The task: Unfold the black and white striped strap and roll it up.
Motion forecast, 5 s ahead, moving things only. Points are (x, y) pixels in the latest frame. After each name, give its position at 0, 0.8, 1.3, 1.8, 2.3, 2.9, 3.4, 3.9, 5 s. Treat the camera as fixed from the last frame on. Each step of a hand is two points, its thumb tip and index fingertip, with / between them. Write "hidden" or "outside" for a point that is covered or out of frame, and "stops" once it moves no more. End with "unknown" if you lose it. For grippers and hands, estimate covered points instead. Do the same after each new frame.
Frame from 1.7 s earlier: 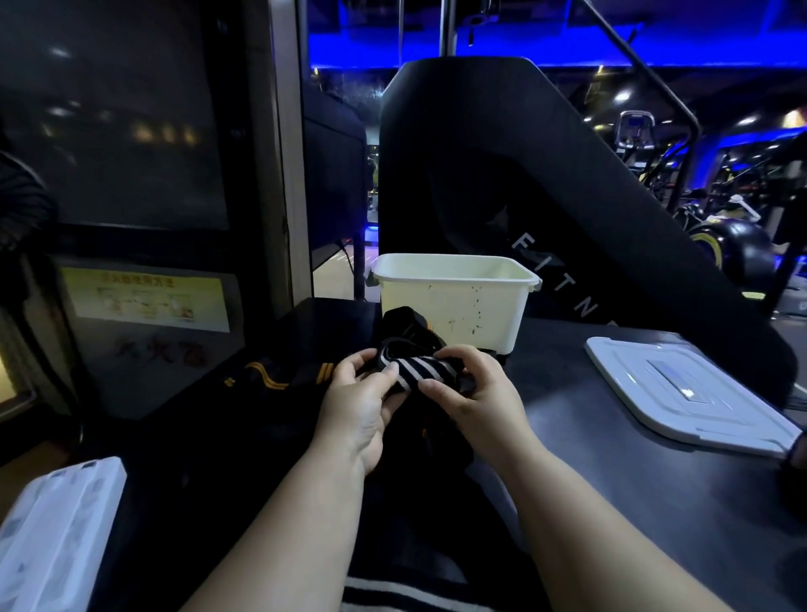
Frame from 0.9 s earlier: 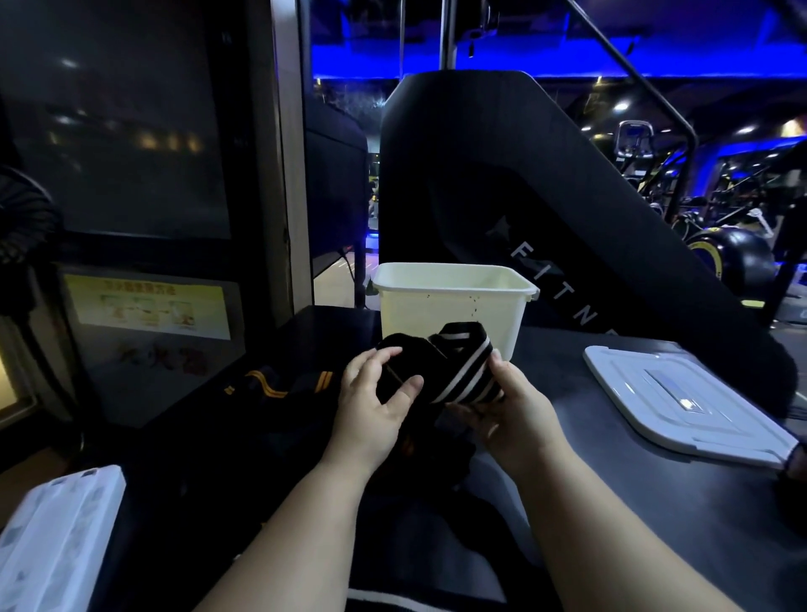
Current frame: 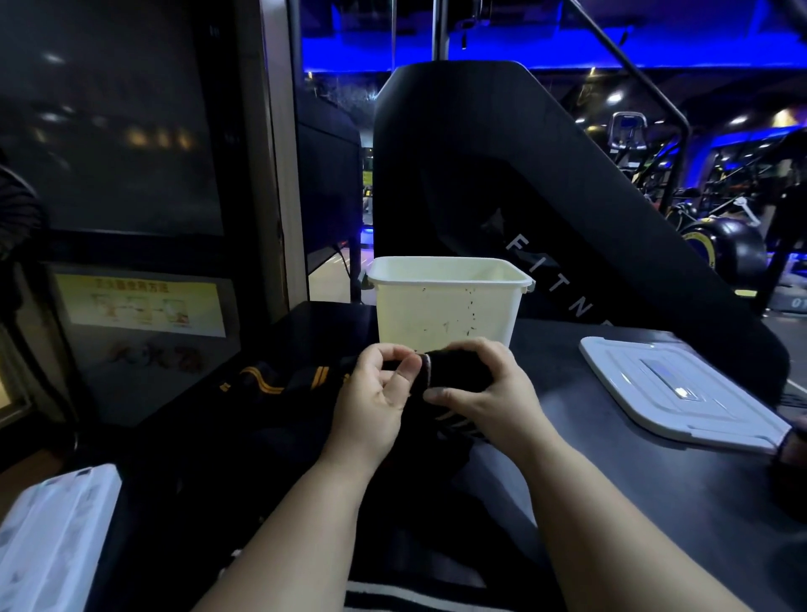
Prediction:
black and white striped strap: (450, 382) (474, 367) (487, 356) (491, 362) (464, 391) (487, 382) (560, 351) (468, 440) (441, 412)
bunch of black straps with orange stripes: (410, 435) (408, 434) (415, 441) (418, 420) (412, 424) (426, 422) (393, 408) (342, 410) (318, 373)
left hand: (427, 349)/(415, 354) (398, 365)/(394, 355) (456, 390)/(420, 352) (432, 383)/(428, 363) (427, 363)/(410, 379) (449, 365)/(425, 355) (405, 412)/(366, 361) (395, 475)/(357, 424) (358, 383)/(330, 352)
right hand: (421, 397)/(442, 349) (507, 326)/(488, 323) (540, 312)/(518, 317) (477, 326)/(506, 311) (429, 371)/(449, 331) (463, 354)/(482, 338) (563, 311)/(573, 318) (427, 419)/(445, 361) (403, 382)/(433, 362)

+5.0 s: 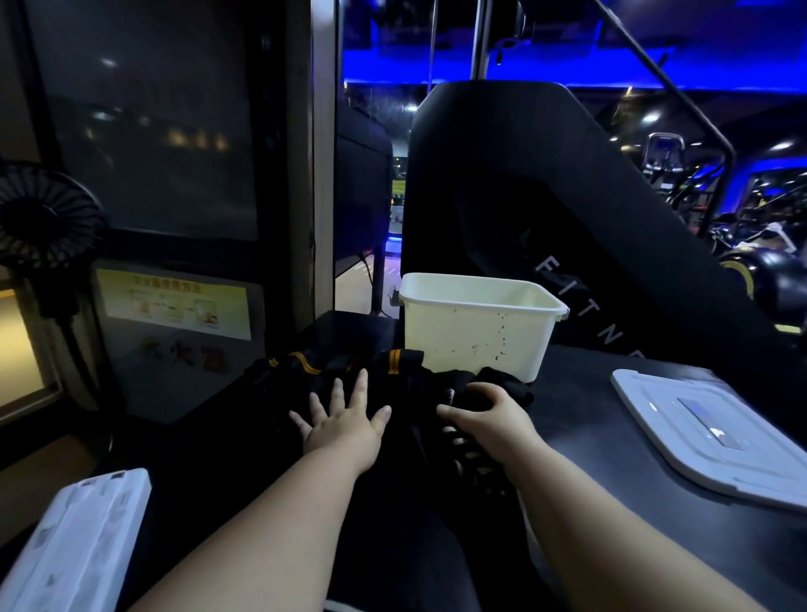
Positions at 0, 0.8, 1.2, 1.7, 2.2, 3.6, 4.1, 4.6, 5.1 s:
black and white striped strap: (469, 442) (679, 523) (654, 514) (665, 548) (661, 523) (651, 518) (669, 557) (702, 549) (686, 514)
bunch of black straps with orange stripes: (347, 391) (398, 415) stops
left hand: (384, 402)/(358, 368) (585, 443)/(593, 457) (537, 428)/(547, 437) (576, 475)/(570, 471) (603, 470)/(605, 476) (593, 448)/(588, 428) (656, 506)/(662, 484) (671, 515)/(651, 505) (741, 592)/(628, 475)
right hand: (432, 408)/(463, 387) (716, 470)/(714, 502) (725, 484)/(710, 499) (709, 527)/(686, 482) (674, 523)/(688, 523) (671, 490)/(682, 464) (659, 513)/(661, 473) (720, 479)/(726, 496) (759, 475)/(741, 496)

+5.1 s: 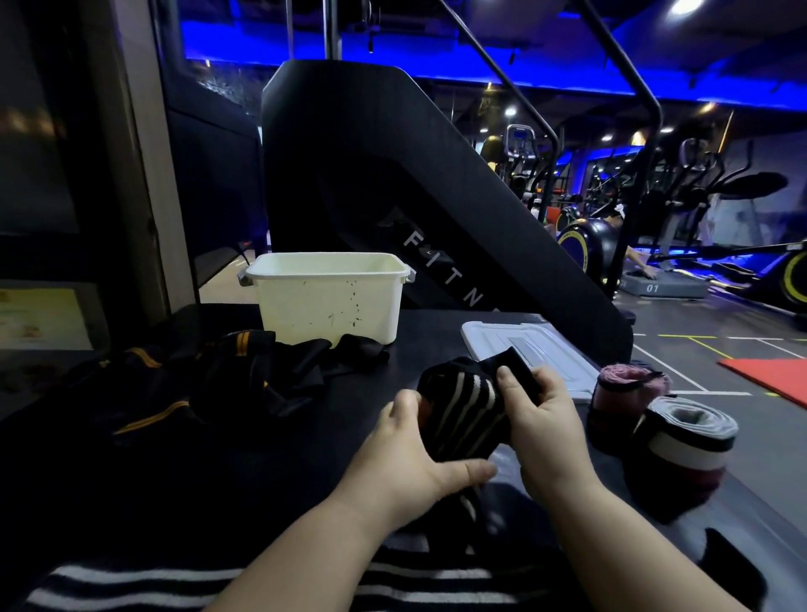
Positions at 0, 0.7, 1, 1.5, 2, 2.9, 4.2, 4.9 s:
black and white striped strap: (464, 410) (443, 419) (432, 429) (411, 411) (410, 411) (373, 464) (365, 485) (395, 501)
left hand: (492, 456)/(430, 393) (436, 437)/(430, 409) (427, 419)/(409, 420) (341, 405)/(377, 370) (403, 439)/(411, 390) (416, 462)/(456, 432) (466, 498)/(477, 457) (480, 530)/(486, 478)
right hand: (501, 367)/(503, 389) (465, 413)/(467, 413) (448, 418)/(446, 420) (498, 397)/(494, 387) (494, 390)/(494, 387) (484, 458)/(500, 452) (496, 484)/(513, 493) (584, 478)/(588, 470)

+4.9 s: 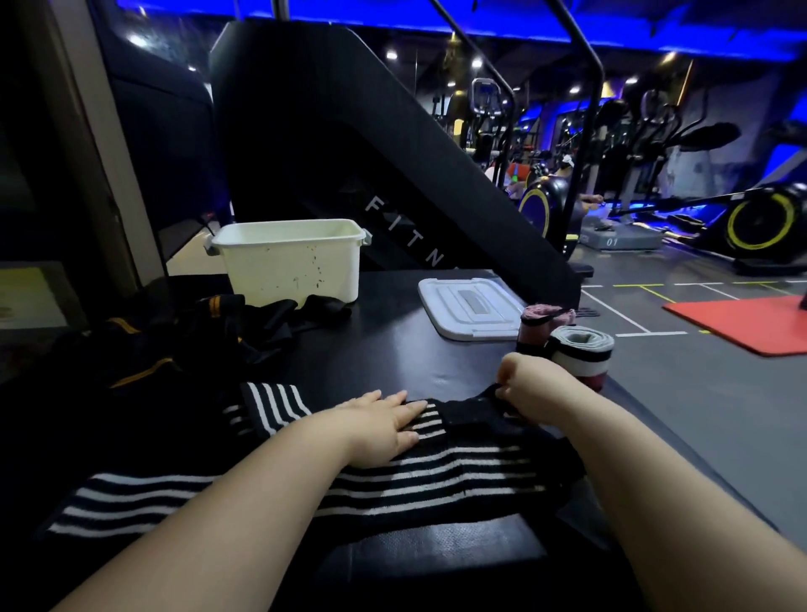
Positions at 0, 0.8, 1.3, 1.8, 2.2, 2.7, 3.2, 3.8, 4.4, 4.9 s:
black and white striped strap: (353, 419) (361, 421) (364, 423) (336, 419) (308, 425) (305, 426) (303, 423) (303, 425) (296, 426) (294, 428)
left hand: (417, 432)/(425, 397) (399, 427)/(403, 395) (378, 424)/(389, 393) (321, 425)/(323, 393) (285, 409)/(297, 378) (253, 429)/(262, 410) (259, 415)/(258, 414) (245, 399)/(220, 385) (201, 399)/(180, 413) (192, 419)/(155, 407)
right hand: (499, 390)/(503, 385) (513, 385)/(498, 369) (397, 441)/(405, 398) (364, 416)/(376, 393) (324, 442)/(315, 407) (324, 442)/(315, 415) (321, 446)/(308, 411) (316, 443)/(309, 420) (327, 436)/(313, 422) (327, 435)/(315, 421)

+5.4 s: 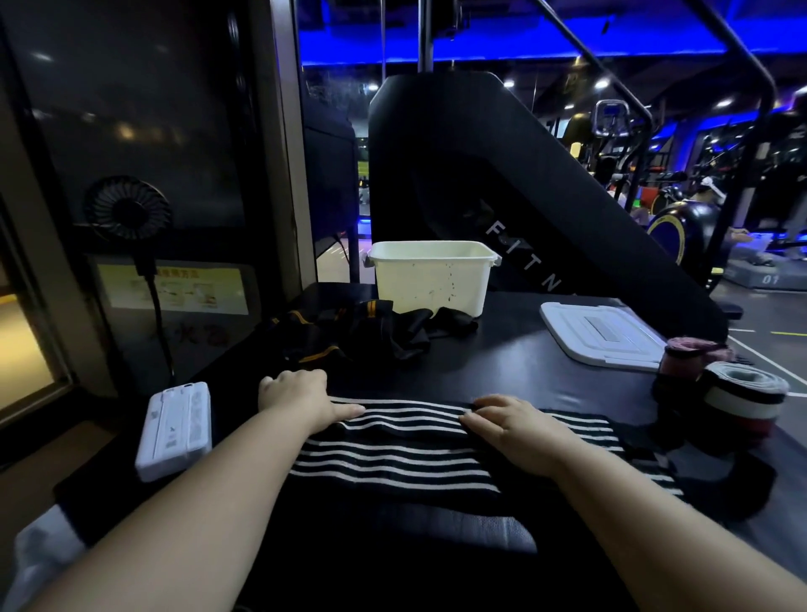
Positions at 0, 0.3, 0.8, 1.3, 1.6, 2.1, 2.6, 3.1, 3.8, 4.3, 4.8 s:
black and white striped strap: (435, 420) (426, 420) (424, 418) (427, 419) (450, 419) (483, 421) (489, 405) (494, 463) (480, 460) (489, 461) (497, 462)
left hand: (367, 400)/(322, 386) (366, 400)/(335, 386) (338, 397)/(316, 376) (367, 388)/(363, 370) (445, 396)/(435, 388) (470, 405)/(443, 394) (474, 381)/(459, 381) (501, 428)/(468, 439) (664, 504)/(633, 461) (726, 535)/(672, 470) (724, 521)/(693, 487)
right hand: (462, 416)/(459, 421) (416, 429)/(418, 401) (402, 442)/(392, 404) (411, 418)/(407, 391) (538, 401)/(527, 375) (581, 429)/(611, 426) (601, 387)/(611, 393) (632, 436)/(640, 443) (698, 461)/(699, 457) (727, 466)/(763, 474) (737, 465)/(756, 494)

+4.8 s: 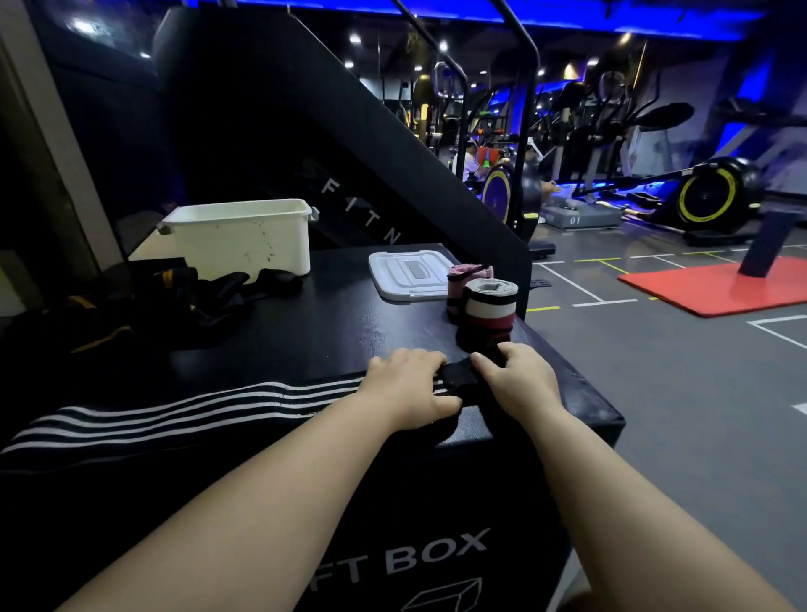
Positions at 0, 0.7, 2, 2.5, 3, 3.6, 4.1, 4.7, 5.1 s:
black and white striped strap: (288, 400) (284, 398) (286, 398) (283, 397) (276, 400) (266, 408) (251, 411) (262, 412) (259, 416)
left hand: (459, 397)/(445, 378) (461, 395)/(444, 360) (434, 410)/(415, 362) (425, 407)/(411, 370) (402, 409)/(380, 368) (373, 411)/(354, 371) (342, 421)/(322, 373) (320, 424)/(300, 367) (305, 426)/(294, 369)
right hand: (474, 353)/(488, 372) (476, 361)/(485, 348) (447, 370)/(482, 352) (440, 371)/(426, 373) (393, 378)/(414, 369) (397, 382)/(374, 361) (365, 384)/(368, 372) (336, 389)/(340, 369) (340, 390)/(340, 377)

